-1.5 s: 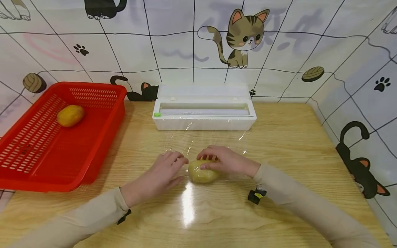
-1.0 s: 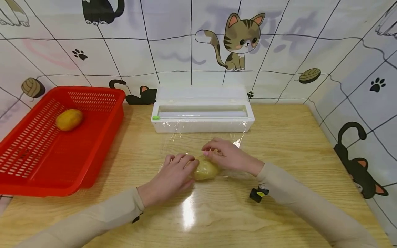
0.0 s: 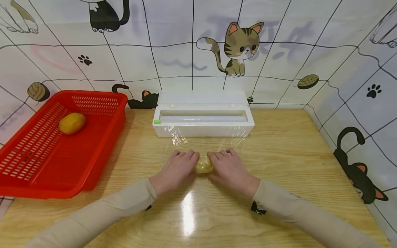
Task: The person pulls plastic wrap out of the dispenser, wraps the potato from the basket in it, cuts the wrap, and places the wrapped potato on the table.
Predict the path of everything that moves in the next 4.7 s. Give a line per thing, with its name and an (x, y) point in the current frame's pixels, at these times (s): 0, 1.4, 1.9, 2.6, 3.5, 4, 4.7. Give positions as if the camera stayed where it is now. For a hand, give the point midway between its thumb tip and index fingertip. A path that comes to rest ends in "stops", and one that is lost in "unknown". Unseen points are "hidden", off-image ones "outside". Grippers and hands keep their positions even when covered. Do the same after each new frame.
yellow potato: (203, 164) (203, 156) (202, 151) (201, 150) (203, 147) stops
clear plastic wrap sheet: (203, 147) (202, 146) (202, 145) (201, 146) (202, 145) (202, 144) (195, 145)
left hand: (198, 166) (201, 154) (201, 147) (205, 144) (204, 143) (202, 143) (172, 127)
right hand: (211, 166) (209, 159) (208, 154) (208, 149) (207, 147) (206, 146) (212, 144)

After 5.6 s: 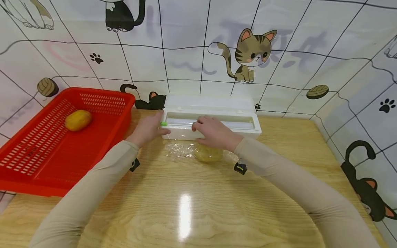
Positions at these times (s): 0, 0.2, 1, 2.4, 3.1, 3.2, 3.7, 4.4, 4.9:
green slide cutter: (164, 124) (164, 124) (165, 124) (230, 128) (258, 130) (258, 130) hidden hidden hidden
right hand: (197, 136) (189, 133) (171, 126) (231, 130) (260, 131) (260, 131) (261, 130) (232, 129) (254, 120)

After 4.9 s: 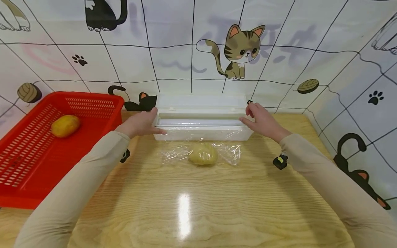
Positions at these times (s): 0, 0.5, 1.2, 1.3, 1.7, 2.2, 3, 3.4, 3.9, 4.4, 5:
left hand: (163, 124) (162, 125) (162, 125) (162, 125) (160, 123) (181, 129) (185, 130) (186, 136) (185, 141) (188, 139) (201, 143)
right hand: (246, 118) (251, 121) (225, 126) (222, 126) (220, 127) (219, 128) (219, 134) (218, 138) (216, 142) (214, 137) (215, 142)

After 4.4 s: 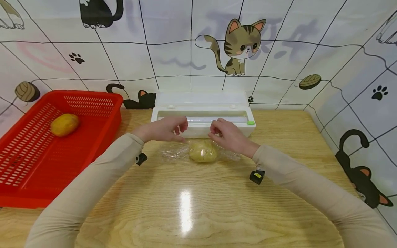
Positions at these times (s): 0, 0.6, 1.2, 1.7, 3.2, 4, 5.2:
clear plastic wrap sheet: (202, 149) (203, 148) (203, 148) (202, 147) (203, 146) (204, 150) (208, 154)
left hand: (188, 137) (201, 141) (197, 142) (198, 142) (191, 145) (197, 146) (205, 153)
right hand: (214, 135) (215, 140) (214, 150) (215, 150) (218, 144) (222, 157) (221, 164)

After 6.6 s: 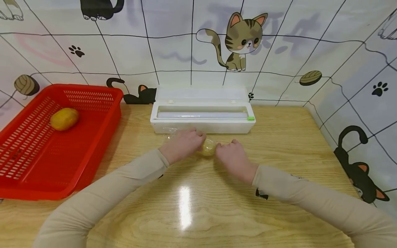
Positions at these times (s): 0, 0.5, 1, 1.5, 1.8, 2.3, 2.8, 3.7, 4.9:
clear plastic wrap sheet: (207, 147) (208, 149) (207, 149) (207, 147) (207, 146) (206, 145) (206, 144) (200, 146) (194, 148)
left hand: (205, 145) (204, 147) (205, 146) (205, 145) (206, 145) (204, 147) (206, 139) (205, 139) (187, 149)
right hand: (224, 152) (221, 154) (220, 151) (218, 145) (219, 147) (215, 142) (216, 141) (213, 140) (211, 140)

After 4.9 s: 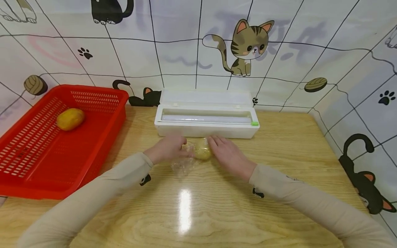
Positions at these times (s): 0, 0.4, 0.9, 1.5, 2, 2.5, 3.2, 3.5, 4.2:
left hand: (191, 152) (190, 155) (190, 157) (193, 156) (192, 153) (192, 154) (193, 152) (191, 149) (190, 144)
right hand: (214, 145) (214, 145) (213, 142) (211, 142) (211, 141) (210, 142) (212, 141) (210, 149) (208, 150)

